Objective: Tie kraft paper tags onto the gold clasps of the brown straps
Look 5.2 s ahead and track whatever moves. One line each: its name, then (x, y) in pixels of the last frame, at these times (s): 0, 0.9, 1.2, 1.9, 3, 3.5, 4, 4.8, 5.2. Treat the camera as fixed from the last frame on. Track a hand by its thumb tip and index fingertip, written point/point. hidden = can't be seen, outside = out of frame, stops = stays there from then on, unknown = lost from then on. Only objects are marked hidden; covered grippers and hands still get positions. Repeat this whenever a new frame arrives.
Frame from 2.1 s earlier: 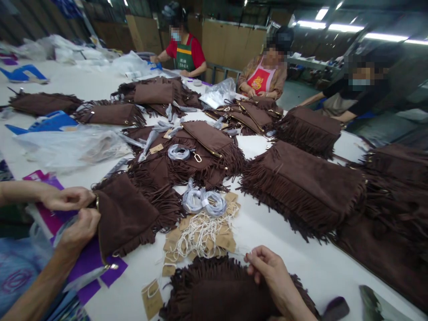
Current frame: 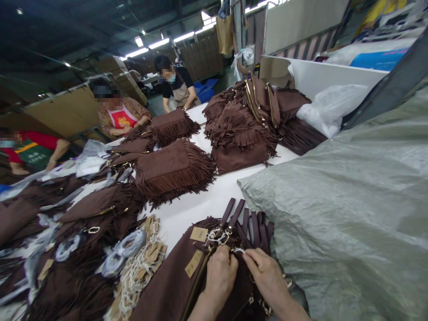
kraft paper tag with white string: (239, 251) (234, 252) (275, 268) (237, 251) (271, 265) (273, 266) (262, 287) (250, 280) (239, 274)
left hand: (228, 256)/(232, 256) (231, 256)/(233, 257) (230, 250)/(233, 253) (225, 247)/(231, 243) (223, 247)/(228, 249) (231, 249)/(237, 242) (234, 255)/(236, 257) (234, 267)/(233, 271) (241, 290)/(240, 295)
right hand: (245, 254)/(241, 259) (240, 253)/(241, 266) (241, 253)/(237, 262) (241, 254)/(237, 261) (238, 249)/(232, 253) (239, 247)/(234, 251) (247, 262)/(241, 256) (243, 272)/(244, 268) (238, 263)/(242, 269)

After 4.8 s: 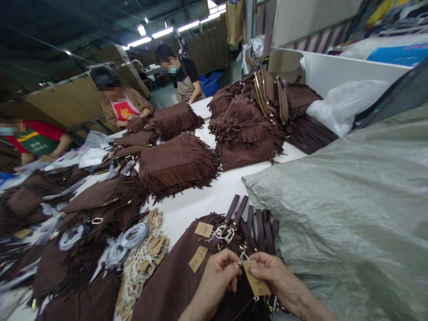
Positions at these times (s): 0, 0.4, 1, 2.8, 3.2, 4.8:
kraft paper tag with white string: (257, 278) (245, 271) (224, 248) hidden hidden (221, 214)
kraft paper tag with white string: hidden hidden hidden (152, 224) hidden (267, 270)
left hand: (240, 264)/(240, 268) (248, 288)/(246, 292) (219, 264)/(228, 255) unknown
right hand: (250, 270)/(249, 265) (244, 260)/(247, 266) (247, 257)/(245, 260) (152, 218)/(155, 220) unknown

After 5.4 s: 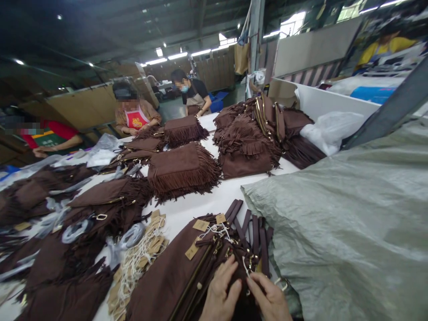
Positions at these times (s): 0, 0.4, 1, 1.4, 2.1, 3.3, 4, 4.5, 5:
kraft paper tag with white string: (258, 267) (260, 266) (260, 266) (261, 267) (261, 265) (246, 266) (248, 262) (248, 263) (262, 271)
left hand: (239, 281)/(239, 263) (231, 269)/(231, 247) (248, 285)/(247, 274) (244, 273)/(246, 272) (242, 271)/(244, 269) (242, 257)/(241, 265) (244, 265)/(248, 271) (250, 263)/(246, 269) (244, 260)/(239, 256)
right hand: (248, 279)/(245, 284) (260, 274)/(255, 275) (264, 278)/(259, 280) (264, 279)/(258, 281) (256, 271)/(250, 275) (251, 269)/(244, 271) (254, 268)/(249, 271) (256, 264)/(252, 270) (268, 283)/(254, 264)

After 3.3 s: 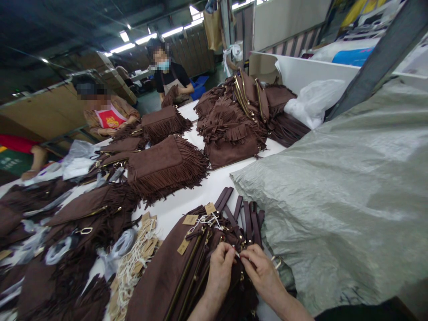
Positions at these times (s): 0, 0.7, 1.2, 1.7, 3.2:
kraft paper tag with white string: (239, 255) (241, 251) (240, 252) (255, 257) (244, 283)
left hand: (233, 247)/(234, 255) (237, 254)/(241, 259) (241, 252)/(238, 258) (234, 251)/(230, 247) (236, 292)/(234, 293)
right hand: (244, 257)/(238, 260) (246, 255)/(242, 259) (248, 252)/(244, 258) (261, 266)/(248, 251) (244, 271)/(247, 280)

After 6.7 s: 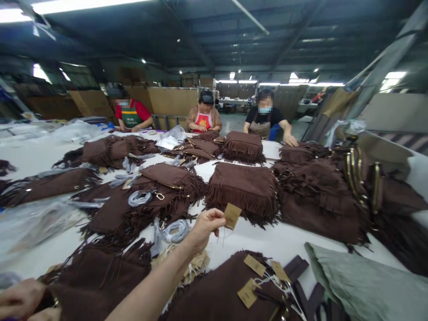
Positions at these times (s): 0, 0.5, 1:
kraft paper tag with white string: (231, 216) outside outside
left hand: (228, 222)/(225, 222) outside outside

